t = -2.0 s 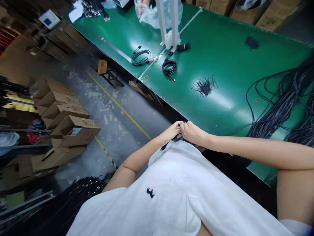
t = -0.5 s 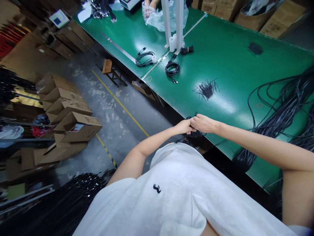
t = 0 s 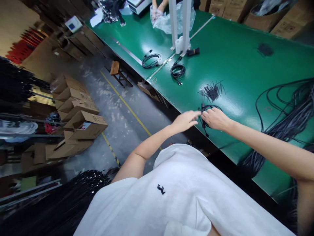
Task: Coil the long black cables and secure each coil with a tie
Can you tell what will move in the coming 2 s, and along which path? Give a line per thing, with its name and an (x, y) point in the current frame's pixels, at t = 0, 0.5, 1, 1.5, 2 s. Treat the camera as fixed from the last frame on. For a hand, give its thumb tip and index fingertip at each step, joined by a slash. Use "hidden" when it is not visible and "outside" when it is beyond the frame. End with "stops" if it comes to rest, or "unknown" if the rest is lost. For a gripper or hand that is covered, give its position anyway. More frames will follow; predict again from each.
black cable with plugs: (208, 118) (209, 129) (199, 119) (198, 106) (177, 72)
left hand: (198, 126)/(203, 122) (207, 124)/(207, 124) (197, 118)/(199, 122) (190, 103)/(190, 105) (173, 68)/(174, 68)
right hand: (204, 118)/(205, 119) (207, 121)/(209, 120) (199, 124)/(196, 124) (203, 103)/(202, 105) (195, 109)/(194, 112)

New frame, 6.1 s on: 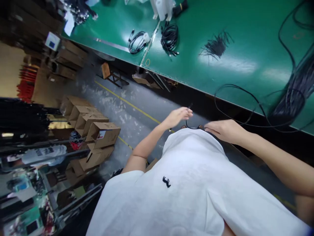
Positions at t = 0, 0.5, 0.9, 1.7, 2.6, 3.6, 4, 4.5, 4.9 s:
black cable with plugs: (199, 128) (199, 123) (197, 119) (191, 119) (173, 107) (182, 113) (195, 123) (169, 106) (184, 112)
left hand: (186, 109)/(188, 111) (201, 115)/(201, 120) (197, 110)/(200, 115) (195, 110)/(194, 115) (167, 94)/(173, 93) (189, 107)/(188, 110) (192, 128)/(191, 131) (153, 99)/(156, 94) (190, 116)/(189, 116)

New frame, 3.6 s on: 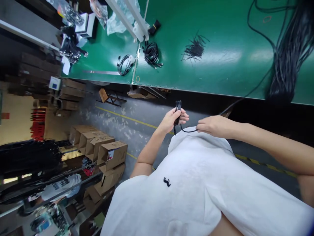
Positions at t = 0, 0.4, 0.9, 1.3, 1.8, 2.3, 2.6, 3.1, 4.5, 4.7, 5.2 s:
black cable with plugs: (179, 117) (194, 123) (166, 113) (180, 115) (195, 128) (166, 120) (189, 125) (157, 115) (153, 121) (165, 120) (183, 139)
left hand: (184, 109)/(184, 112) (191, 129)/(192, 132) (149, 110)/(150, 105) (186, 118)/(187, 118) (188, 125)/(191, 126) (171, 114)/(173, 111) (196, 129)/(197, 130) (135, 113)/(138, 105) (153, 117)/(153, 109) (179, 127)/(181, 121) (184, 134)/(196, 143)
right hand: (198, 130)/(201, 131) (204, 118)/(209, 120) (239, 103)/(236, 105) (201, 126)/(201, 129) (210, 108)/(210, 112) (216, 137)/(215, 139) (200, 119)/(203, 124) (231, 121)/(234, 126) (209, 130)/(207, 128) (197, 126)/(196, 125) (186, 129)/(183, 131)

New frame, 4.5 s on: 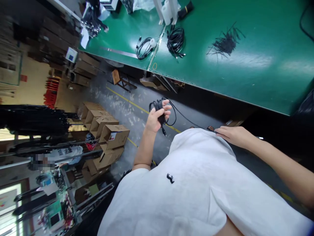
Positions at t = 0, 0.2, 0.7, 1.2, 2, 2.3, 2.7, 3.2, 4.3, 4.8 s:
black cable with plugs: (163, 113) (176, 114) (190, 137) (192, 126) (189, 114) (187, 105) (187, 104) (188, 113) (196, 105) (203, 83)
left hand: (165, 108)/(166, 101) (189, 124)/(192, 118) (196, 132)/(204, 144) (195, 122)/(192, 130) (187, 118)/(187, 124) (187, 98)/(186, 107) (185, 100)/(187, 109) (187, 117)/(186, 126) (197, 98)/(201, 110) (200, 84)/(203, 91)
right hand: (217, 134)/(215, 132) (208, 127)/(206, 126) (195, 128)/(192, 129) (196, 120)/(195, 120) (192, 107)/(189, 108) (188, 106)/(190, 109) (188, 104)/(191, 108) (191, 109)/(186, 109) (201, 108)/(199, 108) (245, 43)/(249, 45)

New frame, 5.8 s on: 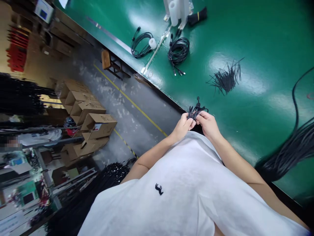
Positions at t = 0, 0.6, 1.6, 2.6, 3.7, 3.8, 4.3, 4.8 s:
black cable with plugs: (196, 114) (187, 115) (188, 113) (196, 107) (205, 102) (202, 101) (188, 40) (179, 50)
black twist tie: (195, 120) (188, 119) hidden hidden hidden hidden hidden hidden
left hand: (194, 118)/(192, 119) (187, 119)/(191, 115) (189, 108)/(197, 99) (209, 117)/(206, 109) (192, 93)/(192, 103) (191, 92)/(192, 99) (175, 43)/(177, 38) (172, 60)/(169, 55)
right hand: (196, 116)/(196, 118) (191, 120)/(189, 120) (192, 106)/(194, 106) (207, 101)/(208, 102) (218, 97)/(213, 97) (216, 95)/(209, 98) (201, 87)/(200, 92) (198, 132)/(197, 132)

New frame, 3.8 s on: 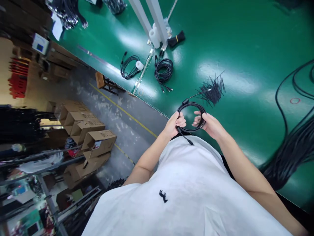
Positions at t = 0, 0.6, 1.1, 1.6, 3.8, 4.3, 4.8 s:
black cable with plugs: (191, 117) (171, 61) (164, 70) stops
black cable with plugs: hidden hidden hidden hidden (207, 176) (200, 153) (178, 181)
left hand: (179, 110)/(182, 116) (159, 64)/(160, 59) (159, 78)/(157, 73) (167, 106)/(168, 102) (192, 179)/(202, 173) (168, 156)/(168, 156) (182, 166)/(184, 161)
right hand: (203, 111)/(198, 112) (189, 102)/(189, 105) (195, 142)/(194, 142) unknown

